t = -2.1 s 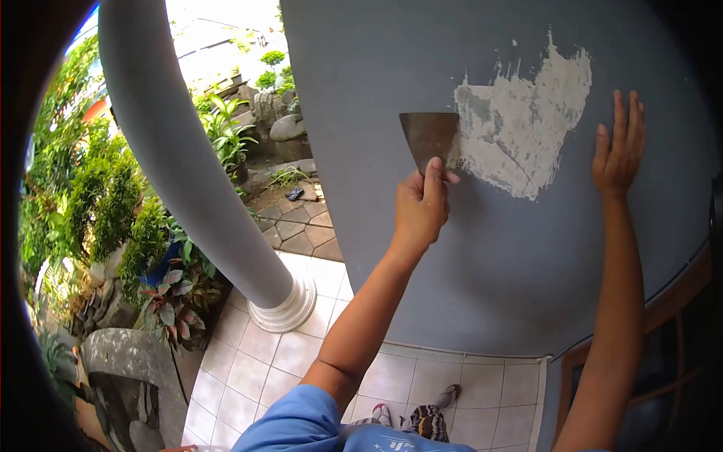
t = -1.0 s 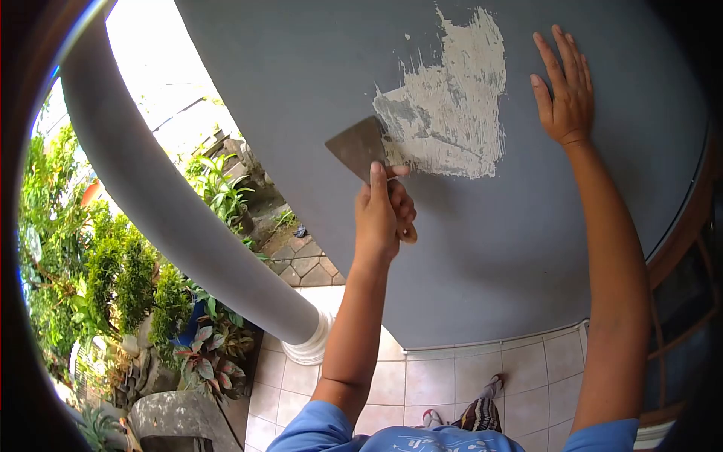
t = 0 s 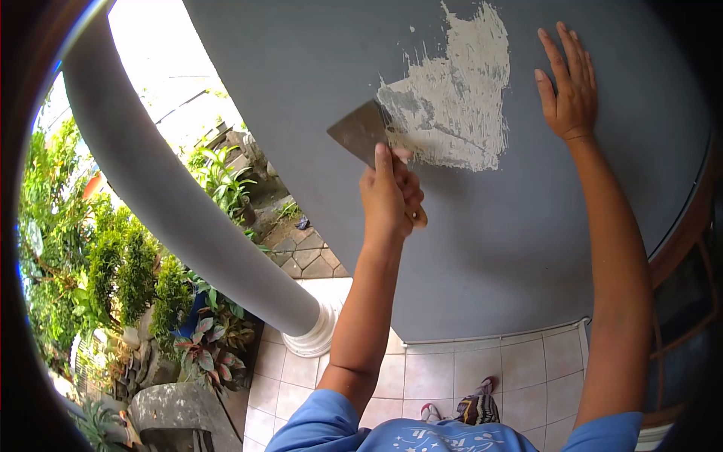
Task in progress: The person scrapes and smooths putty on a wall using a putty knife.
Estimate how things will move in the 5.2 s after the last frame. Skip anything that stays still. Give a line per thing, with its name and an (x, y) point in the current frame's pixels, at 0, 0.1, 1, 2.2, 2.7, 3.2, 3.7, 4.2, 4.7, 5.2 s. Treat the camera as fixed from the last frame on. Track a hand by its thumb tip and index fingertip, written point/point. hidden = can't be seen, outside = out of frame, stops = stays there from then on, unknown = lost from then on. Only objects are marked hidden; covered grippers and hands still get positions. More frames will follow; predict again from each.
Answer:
metal putty knife with wooden handle: (366, 134) (362, 124) (372, 152) (383, 101) (350, 110) (397, 164) (390, 134) (393, 143) (377, 133) (370, 134)
left hand: (379, 143)/(405, 156) (377, 133)/(404, 147) (385, 160)/(410, 171) (395, 118)/(431, 138) (363, 127)/(402, 156) (403, 174)/(433, 194) (400, 144)/(430, 168) (405, 151)/(431, 174) (387, 138)/(417, 155) (384, 137)/(411, 157)

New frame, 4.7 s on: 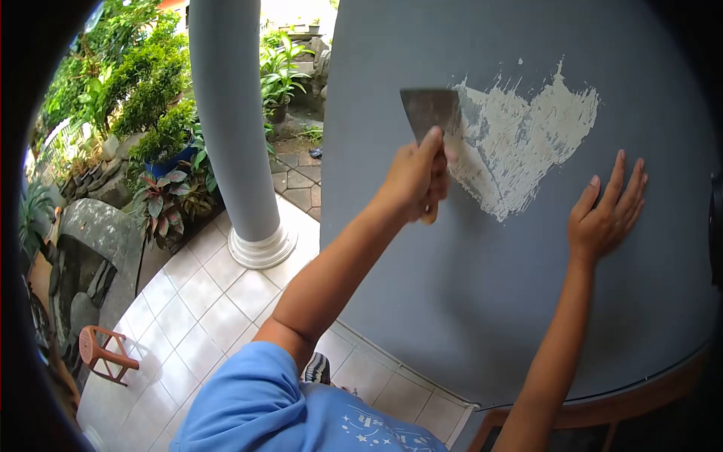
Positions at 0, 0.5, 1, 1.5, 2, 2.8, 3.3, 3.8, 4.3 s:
metal putty knife with wooden handle: (430, 116) (424, 112) (421, 131) (419, 123) (415, 126) (412, 149) (422, 118) (422, 134) (421, 132)
left hand: (435, 126)/(448, 157) (433, 123)/(442, 155) (431, 143)/(442, 172) (432, 135)/(440, 166) (426, 137)/(436, 169) (422, 156)/(430, 185) (432, 130)/(441, 161) (431, 147)/(439, 175) (433, 143)/(439, 172)

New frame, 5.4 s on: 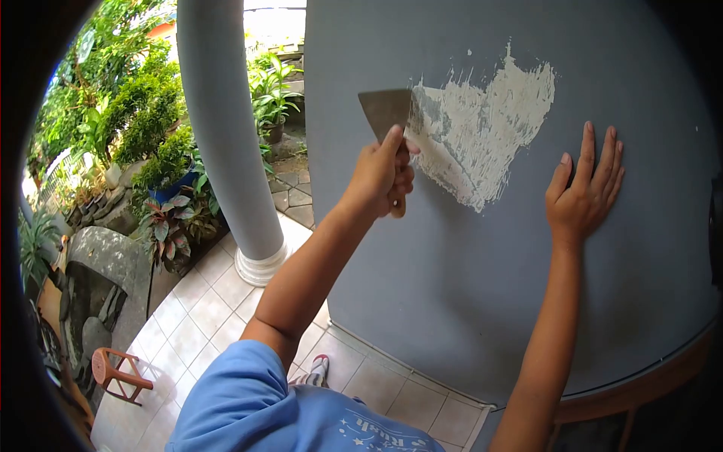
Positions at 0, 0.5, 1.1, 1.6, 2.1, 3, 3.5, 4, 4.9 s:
metal putty knife with wooden handle: (386, 115) (382, 141) (385, 118) (383, 150) (382, 146) (375, 173) (448, 187) (446, 135) (431, 111)
left hand: (399, 127)/(409, 154) (394, 151)/(404, 176) (397, 133)/(408, 160) (396, 162)/(407, 184) (395, 153)/(407, 175) (382, 186)/(412, 202) (366, 189)/(333, 137) (365, 217)/(347, 150) (365, 220)/(351, 157)

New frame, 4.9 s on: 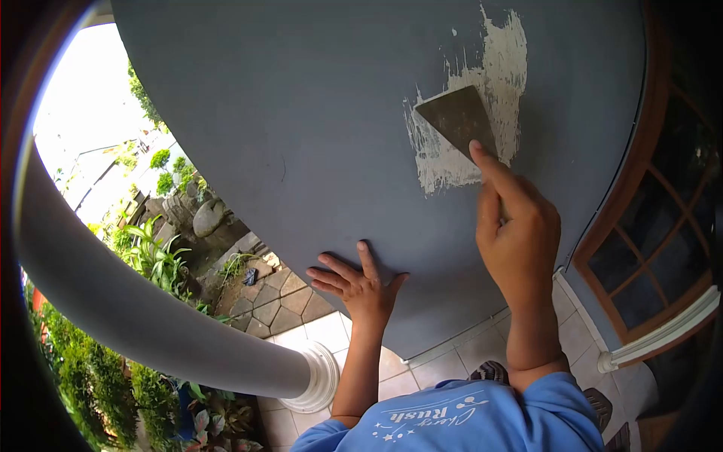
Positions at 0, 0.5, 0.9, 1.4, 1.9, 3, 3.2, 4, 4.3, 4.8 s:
metal putty knife with wooden handle: (459, 121) (457, 139) (437, 104) (470, 132) (455, 164) (445, 137) (456, 170) (452, 166) (446, 152) (449, 177)
right hand: (487, 187)/(478, 145) (476, 201)/(470, 164) (453, 170)/(448, 132) (488, 206)/(487, 161) (481, 231)/(475, 204) (465, 201)/(464, 177) (471, 227)/(470, 204) (472, 223)/(473, 202) (460, 217)/(462, 194) (463, 235)/(462, 214)

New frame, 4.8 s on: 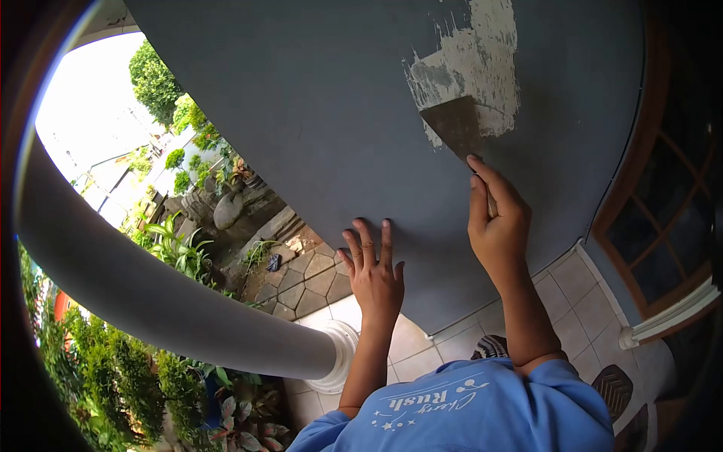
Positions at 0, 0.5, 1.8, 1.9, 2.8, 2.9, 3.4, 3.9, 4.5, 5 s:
metal putty knife with wooden handle: (456, 127) (445, 92) (462, 115) (465, 124) (461, 118) (455, 101) (459, 110) (443, 98) (447, 117) (446, 101)
left hand: (400, 267)/(388, 222) (402, 265)/(388, 220) (406, 263)/(386, 221) (404, 261)/(385, 221) (405, 263)/(384, 221) (406, 264)/(384, 222) (408, 259)/(383, 224) (366, 215)/(324, 195) (367, 229)/(302, 218) (365, 230)/(305, 218)
right hand: (475, 179)/(471, 159) (463, 149)/(462, 125) (492, 173)/(484, 142) (495, 179)/(486, 148) (484, 173)/(478, 138) (481, 164)/(476, 128) (487, 167)/(480, 132) (464, 164)/(459, 126) (462, 178)/(457, 143) (456, 162)/(453, 130)

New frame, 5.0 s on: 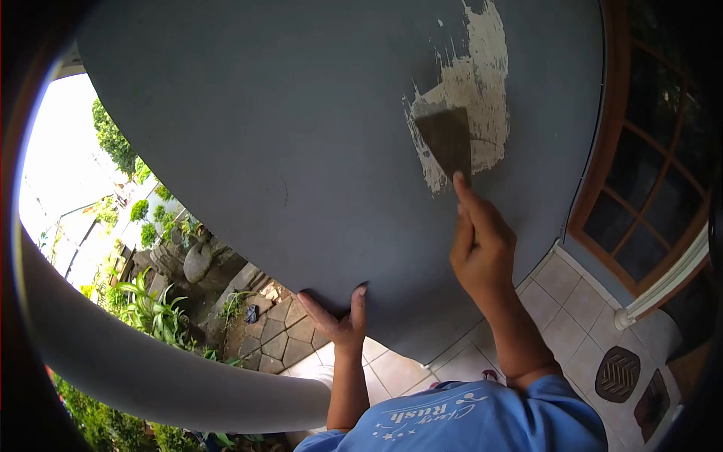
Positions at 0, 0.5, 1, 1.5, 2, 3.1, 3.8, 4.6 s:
metal putty knife with wooden handle: (447, 141) (455, 125) (446, 144) (443, 171) (468, 161) (484, 112) (476, 91) (472, 101)
left hand: (360, 289)/(293, 287) (363, 292)/(298, 290) (388, 214)/(336, 183) (391, 213)/(346, 184) (386, 214)/(340, 184) (386, 217)/(346, 186) stops
right hand: (462, 208)/(460, 175) (466, 200)/(464, 163) (466, 211)/(460, 175) (466, 229)/(457, 194) (495, 227)/(490, 191) (508, 192)/(505, 150) (497, 170)/(484, 135) (506, 171)/(498, 133)

